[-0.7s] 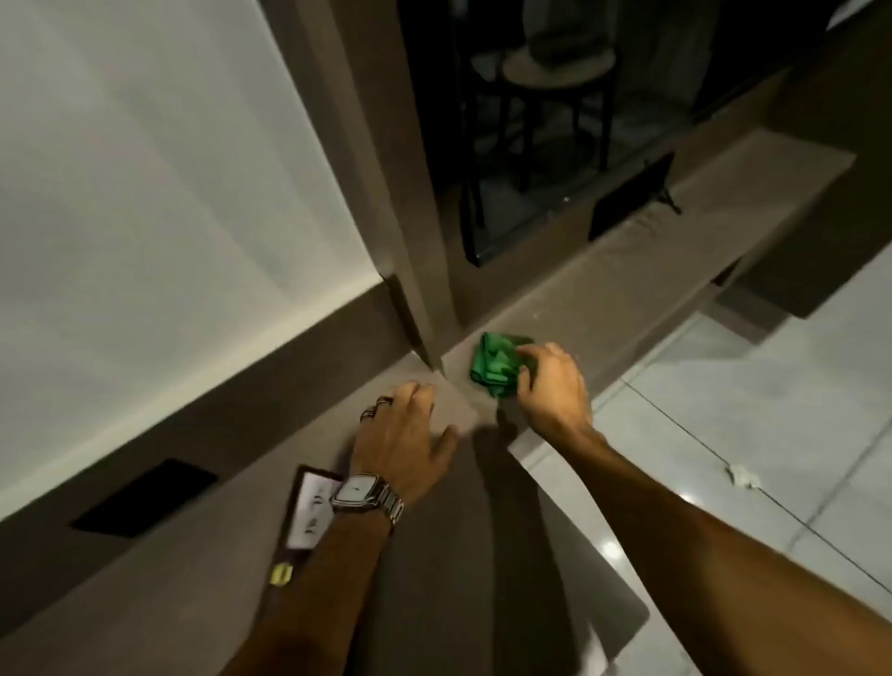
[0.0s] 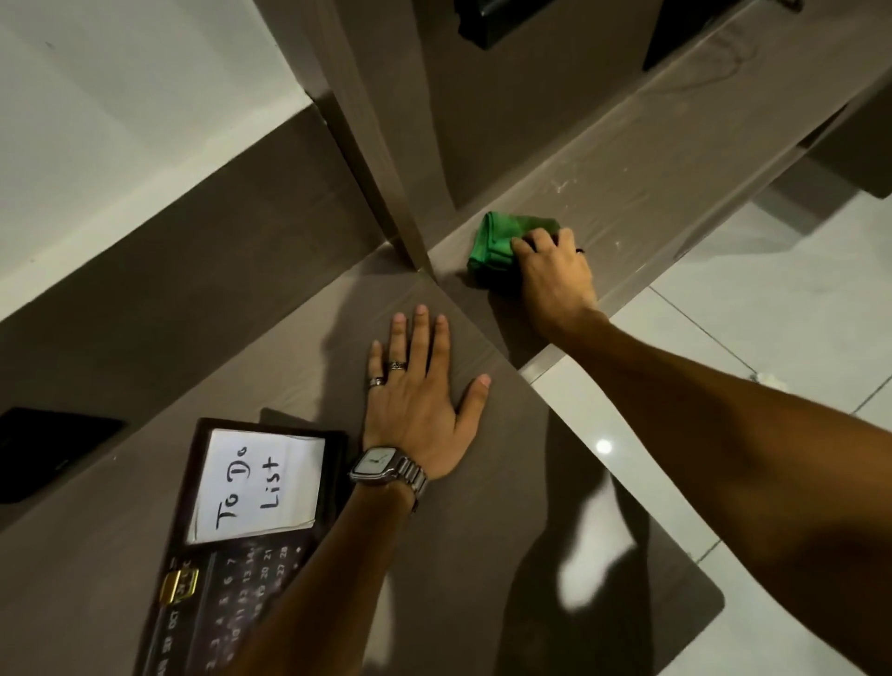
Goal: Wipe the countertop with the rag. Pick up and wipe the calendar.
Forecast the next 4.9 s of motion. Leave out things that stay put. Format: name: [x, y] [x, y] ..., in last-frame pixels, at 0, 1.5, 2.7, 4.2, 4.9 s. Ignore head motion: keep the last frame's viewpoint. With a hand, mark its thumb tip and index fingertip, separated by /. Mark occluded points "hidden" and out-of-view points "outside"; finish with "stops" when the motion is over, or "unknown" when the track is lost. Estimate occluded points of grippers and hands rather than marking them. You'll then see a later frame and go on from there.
green rag: [510, 250] [259, 607] [252, 581] [282, 528] [234, 511]
brown and gold desk calendar with To Do List note: [237, 602] [235, 619] [221, 653] [237, 624] [248, 610]
left hand: [482, 373]/[437, 316] [176, 541]/[199, 482] [118, 563]/[213, 537] [110, 552]/[211, 522] [103, 535]/[216, 510]
right hand: [510, 284]/[521, 240] outside/[274, 577] [299, 644]/[267, 548] [278, 598]/[286, 535] [239, 573]/[241, 506]

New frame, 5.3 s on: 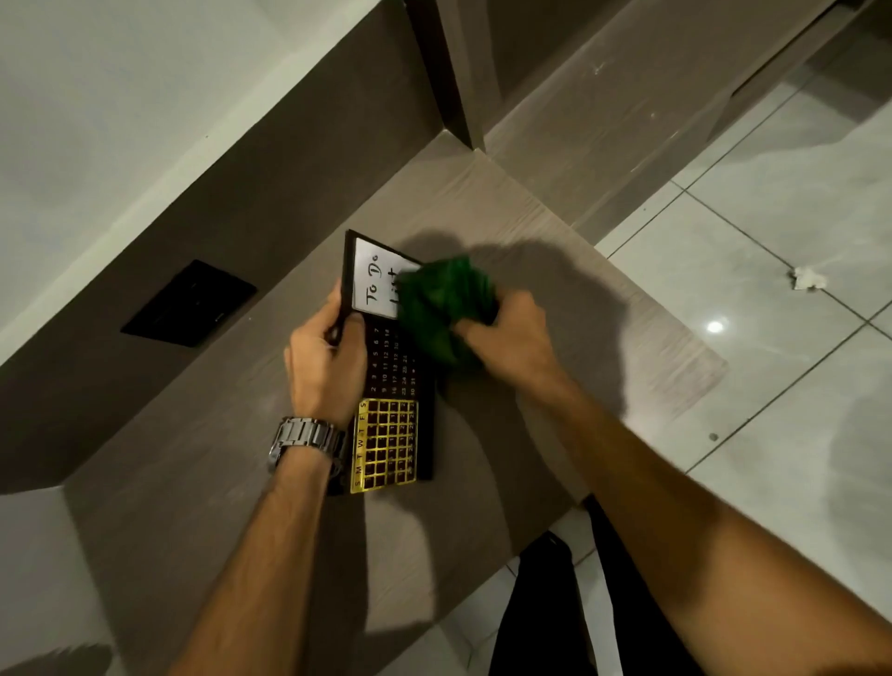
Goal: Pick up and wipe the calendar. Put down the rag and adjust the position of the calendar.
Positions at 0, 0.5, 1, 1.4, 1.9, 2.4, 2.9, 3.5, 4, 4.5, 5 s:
green rag: [446, 309] [434, 301] [431, 365] [413, 337] [408, 338] [414, 306] [555, 153] [527, 170] [553, 155] stops
brown and gold desk calendar with To Do List note: [387, 365] [385, 363] [380, 369] [381, 369] [383, 368] [394, 310] [376, 355] [376, 355] [376, 355] [362, 370] [309, 408]
left hand: [350, 316]/[345, 271] [350, 317]/[343, 274] [344, 322]/[336, 279] [347, 321]/[339, 278] [334, 299]/[354, 289] [344, 231]/[347, 219] [514, 231]/[458, 193] [543, 224]/[473, 187] [516, 227]/[476, 185] [374, 414]/[346, 399] [270, 488]/[261, 503]
right hand: [457, 321]/[465, 304] [443, 315]/[461, 289] [439, 379]/[447, 348] [425, 377]/[428, 341] [416, 367]/[432, 337] [433, 318]/[445, 288] [584, 172]/[566, 129] [562, 196]/[529, 158] [494, 147]/[479, 145] [342, 237]/[342, 253] [357, 261]/[356, 283]

